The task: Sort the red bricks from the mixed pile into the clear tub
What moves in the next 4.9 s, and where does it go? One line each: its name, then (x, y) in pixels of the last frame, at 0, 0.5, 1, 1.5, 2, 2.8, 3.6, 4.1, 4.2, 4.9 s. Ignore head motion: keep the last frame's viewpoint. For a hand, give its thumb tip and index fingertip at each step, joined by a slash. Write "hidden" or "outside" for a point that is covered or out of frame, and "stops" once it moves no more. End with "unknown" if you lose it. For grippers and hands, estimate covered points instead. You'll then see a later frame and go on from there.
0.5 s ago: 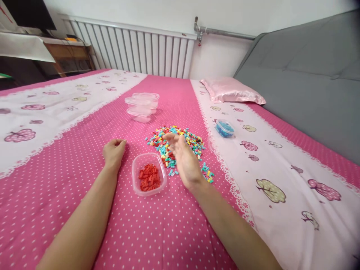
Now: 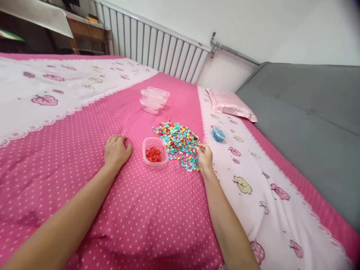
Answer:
handful of red bricks: hidden hidden (197, 153) (198, 151) (202, 150) (209, 153) (202, 152) (207, 151) (208, 151) hidden
right hand: (198, 146)/(199, 145) (196, 155)/(191, 147) (194, 153)/(191, 150) (195, 151)/(194, 148) (198, 148)/(197, 146) (212, 148)/(212, 150) (198, 152)/(197, 150) (206, 147)/(208, 148) (209, 147)/(210, 148) (185, 156)/(182, 152)

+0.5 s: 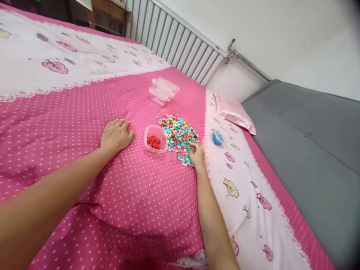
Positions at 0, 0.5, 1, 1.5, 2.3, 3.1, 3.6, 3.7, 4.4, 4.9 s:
handful of red bricks: hidden (194, 149) (196, 148) (200, 148) (205, 152) (199, 150) (204, 149) (205, 150) hidden hidden
right hand: (192, 151)/(190, 143) (191, 149)/(189, 146) (193, 148)/(192, 145) (196, 145)/(196, 143) (209, 148)/(209, 150) (195, 149)/(195, 147) (204, 145)/(205, 147) (207, 146)/(208, 147) (182, 150)/(180, 145) (182, 151)/(180, 146)

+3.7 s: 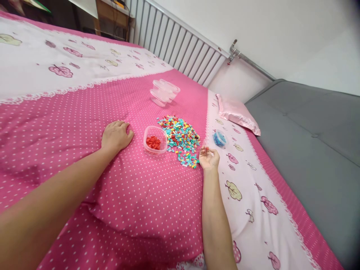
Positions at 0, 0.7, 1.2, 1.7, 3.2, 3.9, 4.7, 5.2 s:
handful of red bricks: (206, 151) hidden hidden (195, 149) (182, 151) hidden hidden hidden
right hand: (208, 147)/(209, 148) (183, 151)/(180, 146) (183, 152)/(180, 147) (187, 145)/(188, 145) (178, 149)/(176, 148) (189, 143)/(188, 144) (185, 147)/(179, 143) (188, 146)/(183, 145)

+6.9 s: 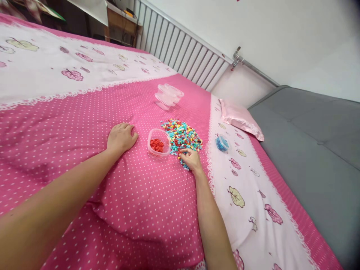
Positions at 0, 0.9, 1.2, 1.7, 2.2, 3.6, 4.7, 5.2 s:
handful of red bricks: (188, 154) (198, 153) (201, 155) (189, 154) (188, 154) (184, 153) (192, 153) (187, 153)
right hand: (180, 154)/(179, 153) (199, 146)/(197, 148) (203, 149)/(200, 147) (180, 152)/(179, 150) (180, 152)/(179, 152) (178, 151)/(177, 151) (190, 144)/(187, 142) (185, 149)/(179, 146)

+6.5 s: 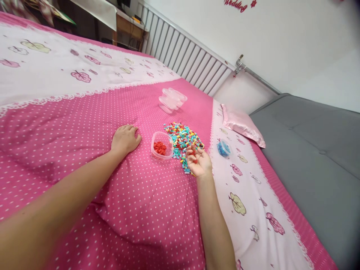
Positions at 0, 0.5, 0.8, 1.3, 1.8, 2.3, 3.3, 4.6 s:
handful of red bricks: (195, 154) (169, 140) hidden hidden hidden hidden hidden hidden
right hand: (196, 148)/(195, 145) (188, 125)/(177, 124) (198, 128)/(192, 129) (194, 157)/(187, 150) (200, 158)/(192, 157) (192, 163)/(183, 165) (183, 152)/(181, 152) (184, 160)/(183, 159)

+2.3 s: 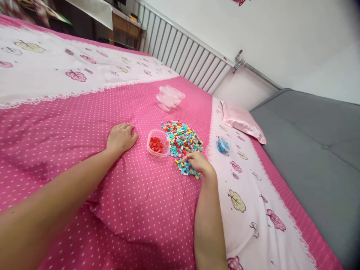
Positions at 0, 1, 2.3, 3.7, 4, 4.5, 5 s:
handful of red bricks: hidden (185, 150) (189, 155) hidden hidden (198, 151) (193, 152)
right hand: (190, 161)/(180, 163) (180, 150)/(179, 150) (181, 158)/(181, 157) (184, 153)/(186, 152) (185, 155)/(186, 154) (196, 143)/(198, 142) (188, 147)/(190, 145)

